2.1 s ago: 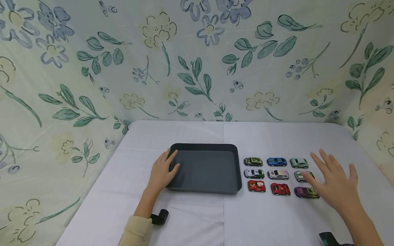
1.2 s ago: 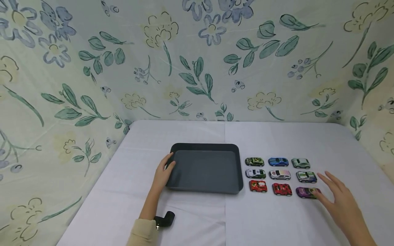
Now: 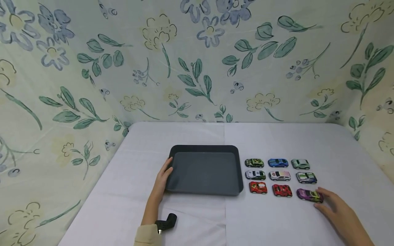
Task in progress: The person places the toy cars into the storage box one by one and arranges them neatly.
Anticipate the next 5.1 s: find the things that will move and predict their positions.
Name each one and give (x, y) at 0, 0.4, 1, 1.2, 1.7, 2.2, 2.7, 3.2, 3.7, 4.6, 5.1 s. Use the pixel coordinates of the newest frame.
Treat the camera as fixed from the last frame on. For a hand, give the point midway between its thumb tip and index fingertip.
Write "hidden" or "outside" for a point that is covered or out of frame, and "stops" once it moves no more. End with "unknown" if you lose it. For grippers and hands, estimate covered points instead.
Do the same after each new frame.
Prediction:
purple toy car: (310, 195) (310, 196) (310, 193) (309, 192) (299, 190) (288, 188) (269, 179) (251, 176) (227, 175) (209, 170) (199, 172)
right hand: (319, 195) (320, 197) (319, 194) (318, 193) (307, 192) (295, 190) (276, 180) (258, 178) (233, 177) (214, 172) (203, 174)

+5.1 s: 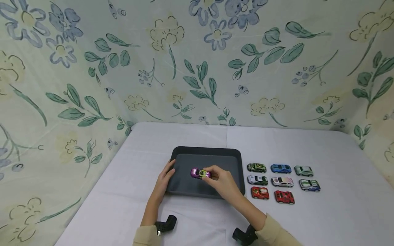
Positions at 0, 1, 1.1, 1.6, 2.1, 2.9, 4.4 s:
purple toy car: (201, 174) (192, 188) stops
right hand: (206, 176) (195, 188) (195, 188) (195, 188) (197, 182) (209, 173) (249, 174)

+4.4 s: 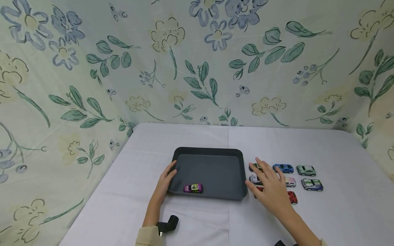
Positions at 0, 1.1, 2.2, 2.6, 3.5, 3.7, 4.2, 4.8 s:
white, green and blue toy car: (312, 184) (312, 184) (312, 184) (312, 184) (311, 184) (310, 183) (309, 180) (295, 178)
right hand: (251, 173) (299, 172) (310, 183) (311, 183) (313, 185) (313, 185) (311, 182) (298, 180)

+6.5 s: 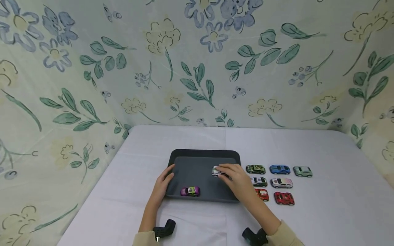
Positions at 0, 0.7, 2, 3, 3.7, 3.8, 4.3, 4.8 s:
white, green and blue toy car: (220, 172) (192, 174) (192, 181) stops
right hand: (220, 174) (191, 176) (193, 176) (222, 163) (250, 162) (257, 160) (279, 155) (297, 156)

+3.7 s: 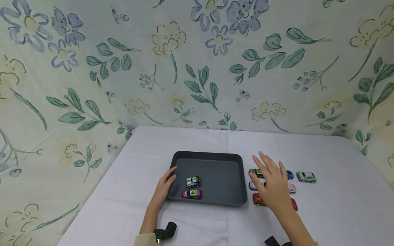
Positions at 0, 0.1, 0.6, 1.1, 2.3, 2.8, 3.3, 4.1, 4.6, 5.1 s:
mint green toy car: (306, 177) (306, 177) (306, 177) (306, 177) (302, 176) (303, 177) (303, 176) (299, 171) (291, 167) (278, 166)
right hand: (254, 165) (260, 164) (283, 159) (301, 160) (300, 173) (302, 176) (307, 175) (304, 172) (294, 166) (281, 167)

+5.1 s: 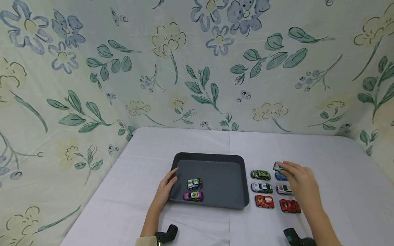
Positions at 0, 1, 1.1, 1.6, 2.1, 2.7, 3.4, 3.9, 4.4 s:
mint green toy car: (281, 167) (252, 175) (248, 177) (219, 176) (201, 168) (191, 171) (194, 174) stops
right hand: (284, 168) (254, 177) (249, 178) (219, 178) (200, 170) (190, 172) (193, 174) (197, 168) (204, 167)

